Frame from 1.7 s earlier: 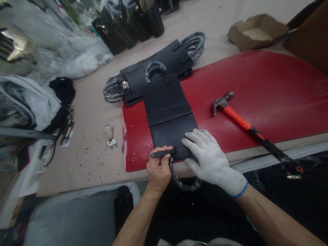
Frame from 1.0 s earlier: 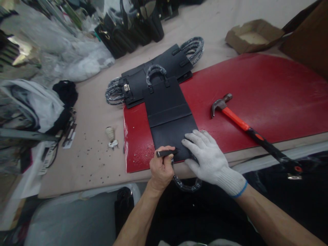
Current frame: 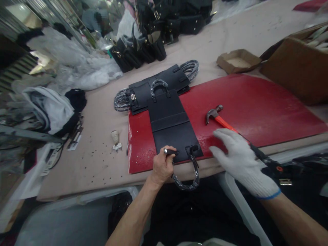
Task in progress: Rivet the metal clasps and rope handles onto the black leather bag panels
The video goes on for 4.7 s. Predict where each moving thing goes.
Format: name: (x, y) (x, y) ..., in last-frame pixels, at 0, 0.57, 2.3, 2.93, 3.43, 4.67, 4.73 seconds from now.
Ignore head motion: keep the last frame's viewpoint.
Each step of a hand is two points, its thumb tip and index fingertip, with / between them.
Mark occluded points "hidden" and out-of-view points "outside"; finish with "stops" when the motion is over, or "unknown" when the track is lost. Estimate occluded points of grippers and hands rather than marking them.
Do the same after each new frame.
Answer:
claw hammer with orange and black handle: (236, 134) (237, 138) (260, 146) (233, 158) (198, 138) stops
flat steel punch: (170, 152) (171, 151) (174, 147) (175, 150) (174, 153) (170, 153) (170, 153)
right hand: (213, 145)/(214, 133) (240, 142)/(240, 134) (234, 151)/(227, 152) (223, 155)/(229, 166) (191, 140)/(194, 141) stops

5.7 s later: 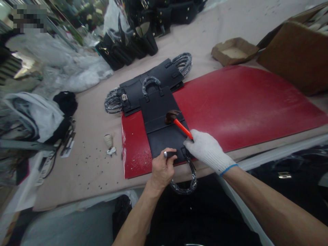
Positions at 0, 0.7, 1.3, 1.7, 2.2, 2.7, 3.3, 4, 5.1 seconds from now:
claw hammer with orange and black handle: (194, 139) (194, 140) (238, 167) (222, 184) (227, 154) (191, 136) (189, 138) (192, 131) (192, 132)
flat steel punch: (170, 154) (174, 154) (175, 150) (174, 153) (177, 149) (175, 153) (98, 159) (107, 162) (107, 162)
left hand: (172, 154)/(176, 152) (174, 155)/(176, 153) (175, 154)/(177, 152) (175, 154)/(178, 150) (176, 154)/(179, 151) (177, 155)/(179, 153) (107, 157)/(107, 158) (155, 156)/(156, 155) (200, 172)/(197, 172)
right hand: (188, 141)/(191, 141) (186, 139)/(191, 141) (226, 170)/(231, 176) (227, 184)/(227, 180) (216, 157)/(216, 161) (183, 137)/(187, 140) (181, 143)/(187, 142) (185, 141)/(189, 139) (185, 140)/(189, 138)

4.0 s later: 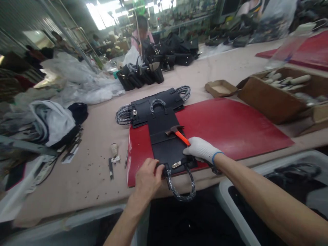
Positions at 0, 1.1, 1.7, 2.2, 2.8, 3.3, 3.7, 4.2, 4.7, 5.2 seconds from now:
claw hammer with orange and black handle: (190, 145) (191, 146) (189, 144) (191, 146) (190, 147) (190, 147) (191, 147) (192, 146) (210, 157) (210, 172)
thin round hole punch: (126, 160) (126, 160) (126, 160) (124, 153) (166, 157) (167, 158) (166, 159) (171, 159) (174, 160) (174, 162)
left hand: (159, 164)/(159, 164) (197, 181)/(195, 182) (122, 158)/(122, 161) (124, 157)/(122, 157) (168, 155)/(168, 156) (168, 156)/(169, 157) (168, 155)/(169, 157) (171, 160)/(175, 161) (173, 162)/(176, 163) (173, 162)/(177, 162)
right hand: (184, 153)/(188, 151) (184, 152)/(188, 151) (184, 149)/(188, 150) (184, 151)/(188, 151) (183, 151)/(189, 151) (183, 151)/(188, 150) (183, 151)/(189, 150) (183, 148)/(188, 150) (202, 156)/(206, 162) (210, 169)/(213, 174)

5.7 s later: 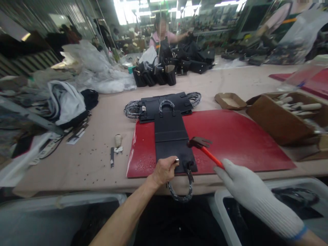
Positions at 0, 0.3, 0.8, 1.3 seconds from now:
claw hammer with orange and black handle: (224, 167) (219, 156) stops
thin round hole punch: (177, 162) (177, 161) (164, 154) (127, 154)
left hand: (176, 164)/(179, 165) (177, 164)/(179, 165) (164, 150)/(165, 153) (126, 154)/(125, 154)
right hand: (217, 169)/(222, 174) (212, 156)/(214, 152) (188, 163)/(183, 155) (188, 168)/(183, 155)

